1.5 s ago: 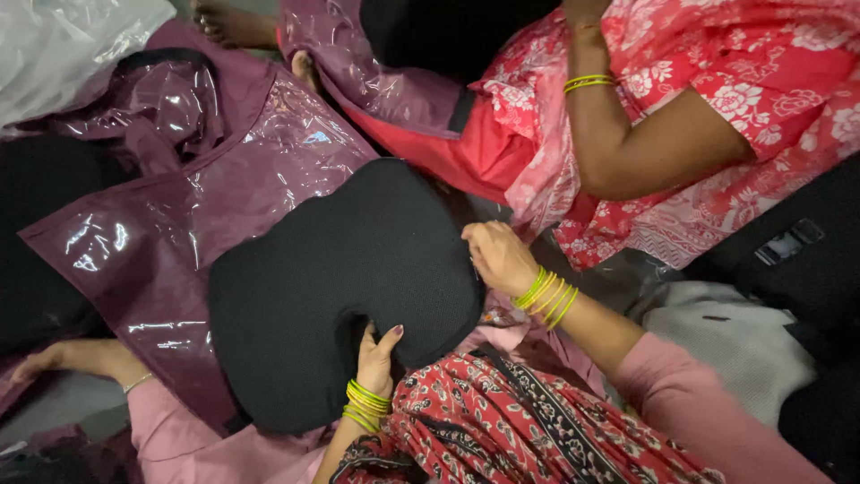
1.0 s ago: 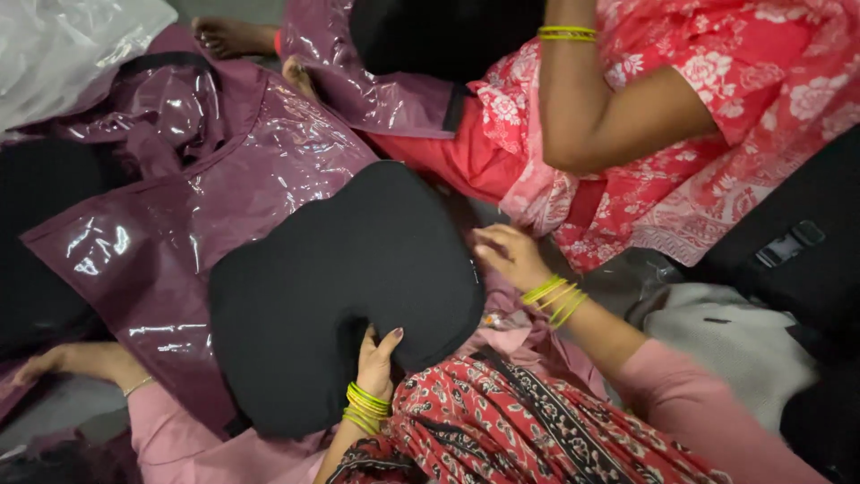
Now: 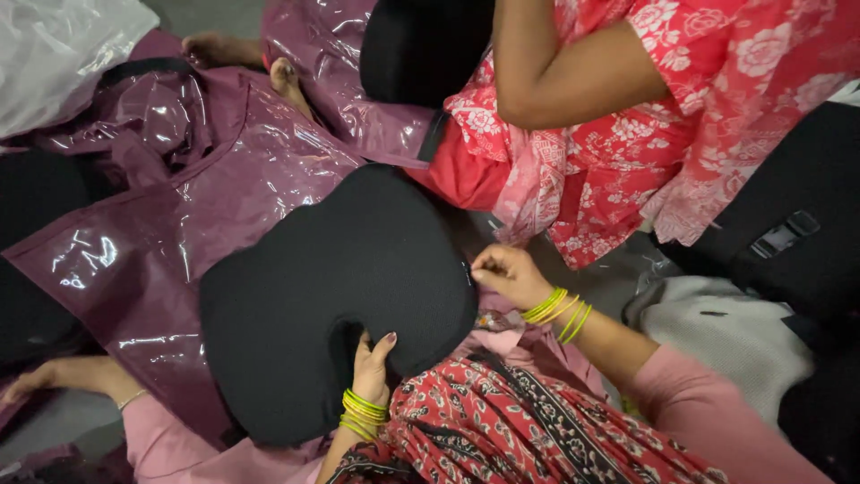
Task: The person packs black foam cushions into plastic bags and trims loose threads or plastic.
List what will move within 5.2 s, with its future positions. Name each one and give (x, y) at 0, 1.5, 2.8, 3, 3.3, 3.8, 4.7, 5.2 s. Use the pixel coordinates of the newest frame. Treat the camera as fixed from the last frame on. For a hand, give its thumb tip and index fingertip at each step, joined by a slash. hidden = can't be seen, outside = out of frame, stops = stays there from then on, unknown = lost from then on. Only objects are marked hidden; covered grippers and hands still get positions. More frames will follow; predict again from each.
right hand: (476, 275)/(477, 271) (469, 271)/(471, 263) (471, 260)/(472, 258) (470, 265)/(471, 262) (470, 264)/(470, 256) (464, 259)/(468, 257) (480, 233)/(480, 229) (479, 232)/(490, 239)

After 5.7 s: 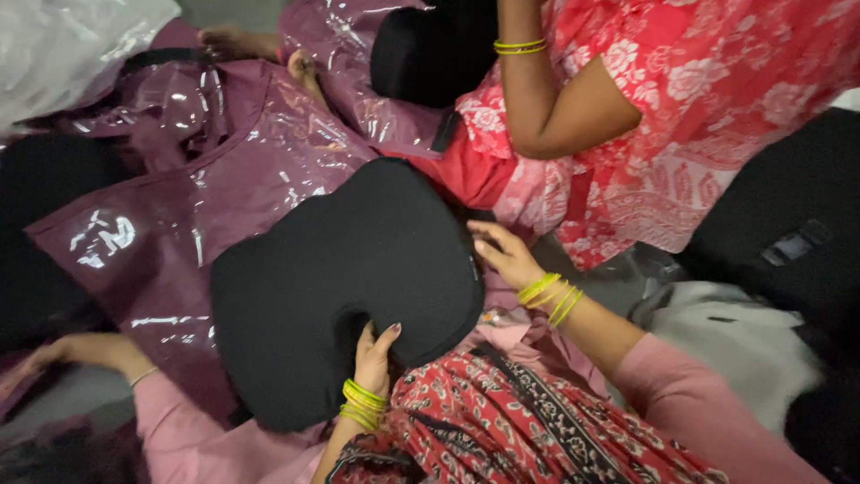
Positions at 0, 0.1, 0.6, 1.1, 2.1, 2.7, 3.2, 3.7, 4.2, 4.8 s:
black foam seat cushion: (347, 289) (352, 288) (323, 280) (283, 258) (285, 260) (296, 244) (288, 244) (286, 242) (284, 240) (278, 238)
left hand: (394, 324)/(389, 306) (394, 328)/(389, 307) (319, 381)/(327, 342) (266, 363)/(237, 355) (391, 320)/(319, 304) (406, 309)/(332, 297) (406, 311)/(334, 296) (404, 308)/(334, 296) (403, 310)/(327, 297) (398, 306)/(337, 291)
right hand: (477, 245)/(470, 225) (469, 245)/(462, 220) (477, 365)/(450, 288) (367, 342)/(327, 305) (363, 305)/(357, 303) (401, 274)/(402, 272) (389, 292)/(387, 289) (386, 300)/(394, 293) (404, 323)/(400, 317) (385, 289)/(380, 285)

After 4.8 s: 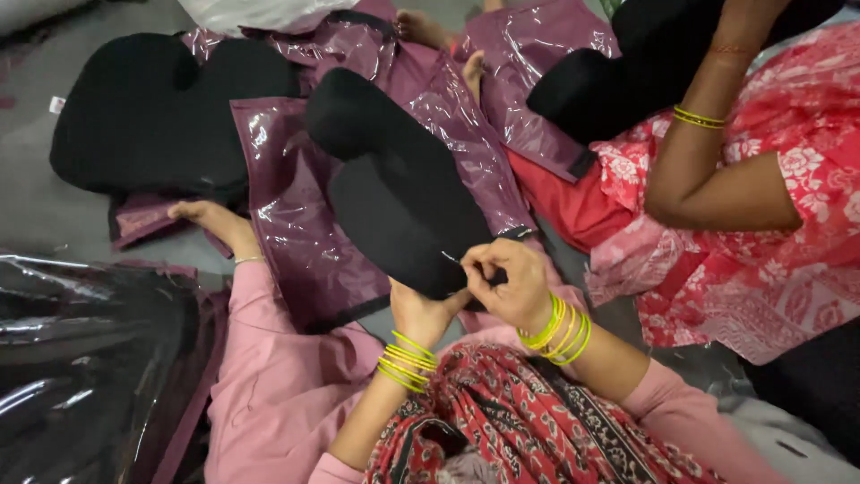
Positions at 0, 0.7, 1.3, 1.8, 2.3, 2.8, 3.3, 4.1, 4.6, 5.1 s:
left hand: (469, 288)/(423, 252) (477, 290)/(424, 251) (477, 292)/(430, 255) (471, 290)/(422, 249) (476, 289)/(425, 254) (473, 294)/(423, 246) (471, 292)/(423, 252) (402, 282)/(395, 243) (387, 276)/(401, 264) (385, 275)/(399, 261)
right hand: (470, 266)/(473, 259) (463, 262)/(474, 251) (471, 262)/(487, 246) (461, 303)/(457, 292) (462, 262)/(467, 255) (468, 298)/(462, 288) (444, 279)/(445, 254) (464, 270)/(462, 243) (450, 337)/(447, 332) (436, 286)/(428, 280)

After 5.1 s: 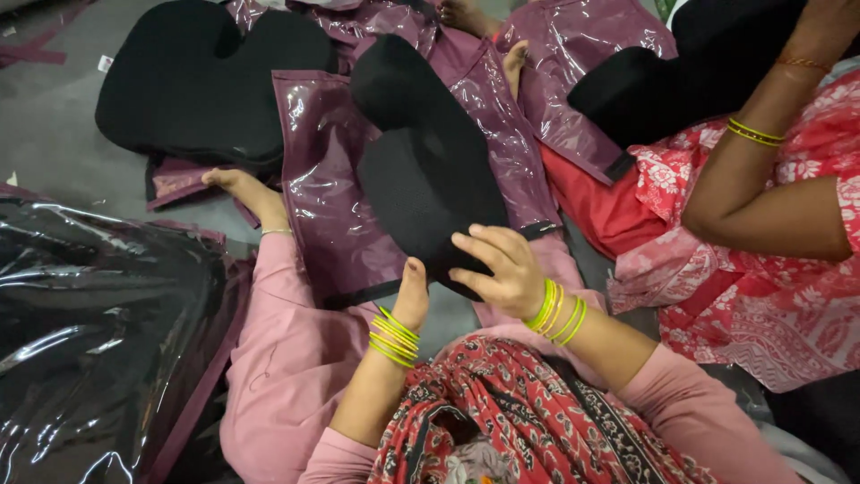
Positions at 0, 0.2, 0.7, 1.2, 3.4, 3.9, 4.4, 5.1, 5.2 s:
black foam seat cushion: (430, 167) (436, 172) (436, 174) (444, 188) (438, 180) (442, 182) (447, 185) (458, 177) (457, 177)
left hand: (410, 263)/(423, 251) (411, 261)/(424, 249) (401, 262)/(425, 246) (408, 246)/(422, 241) (442, 253)/(425, 227) (446, 252)/(433, 227) (442, 255)/(431, 236) (441, 262)/(435, 245) (440, 262)/(432, 244)
right hand: (464, 279)/(457, 272) (467, 346)/(476, 335) (462, 352)/(451, 312) (459, 371)/(441, 344) unknown

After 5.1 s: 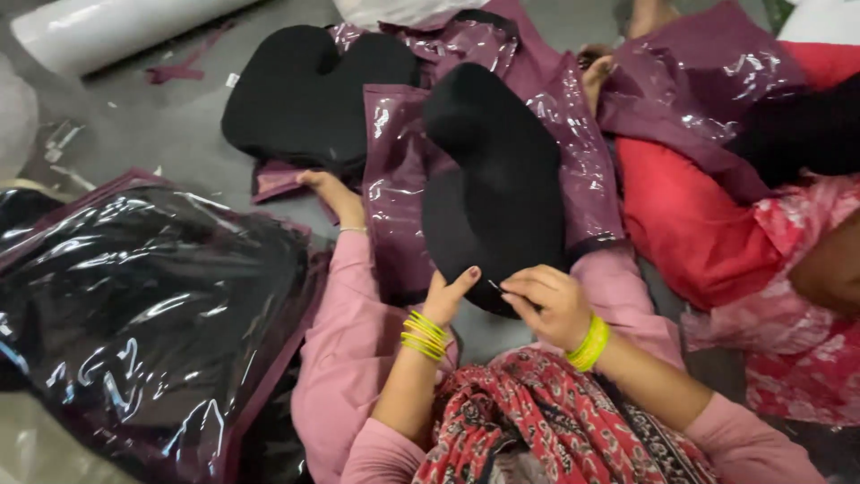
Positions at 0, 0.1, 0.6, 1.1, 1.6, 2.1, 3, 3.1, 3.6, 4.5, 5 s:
black foam seat cushion: (494, 188) (493, 188) (487, 189) (481, 184) (486, 189) (459, 192) (459, 194) (453, 195) (462, 181) (455, 187) (455, 188)
left hand: (473, 270)/(470, 253) (472, 270)/(467, 252) (471, 269)/(472, 253) (466, 266)/(467, 255) (473, 259)/(476, 251) (438, 249)/(439, 240) (417, 241)/(417, 234) (411, 245)/(417, 241) (428, 245)/(436, 240) (427, 253)/(435, 244) (428, 253)/(438, 245)
right hand: (509, 299)/(507, 285) (498, 296)/(497, 283) (497, 279)/(502, 276) (506, 291)/(506, 286) (505, 283)/(504, 278) (500, 279)/(498, 276) (471, 271)/(469, 258) (488, 265)/(487, 259) (471, 284)/(481, 279) (472, 287)/(480, 286) (479, 320)/(486, 315)

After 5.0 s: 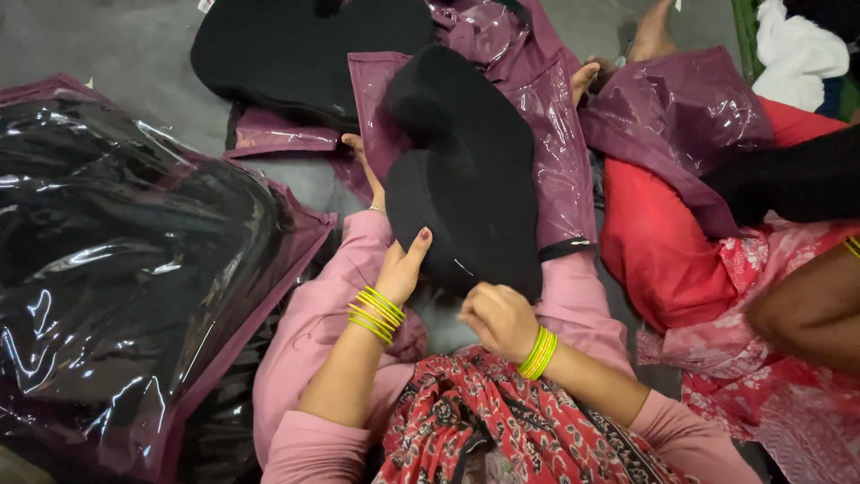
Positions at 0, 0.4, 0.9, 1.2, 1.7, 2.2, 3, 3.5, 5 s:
left hand: (423, 232)/(430, 226) (423, 233)/(428, 225) (424, 233)/(430, 225) (423, 235)/(427, 225) (423, 234)/(428, 224) (423, 235)/(425, 228) (418, 232)/(412, 241) (429, 232)/(432, 225) (427, 234)/(429, 227)
right hand: (466, 311)/(474, 307) (468, 283)/(482, 275) (461, 316)/(472, 312) (466, 281)/(482, 276) (451, 331)/(460, 326) (453, 271)/(466, 272) (438, 332)/(460, 330) (466, 277)/(472, 263) (471, 290)/(489, 281)

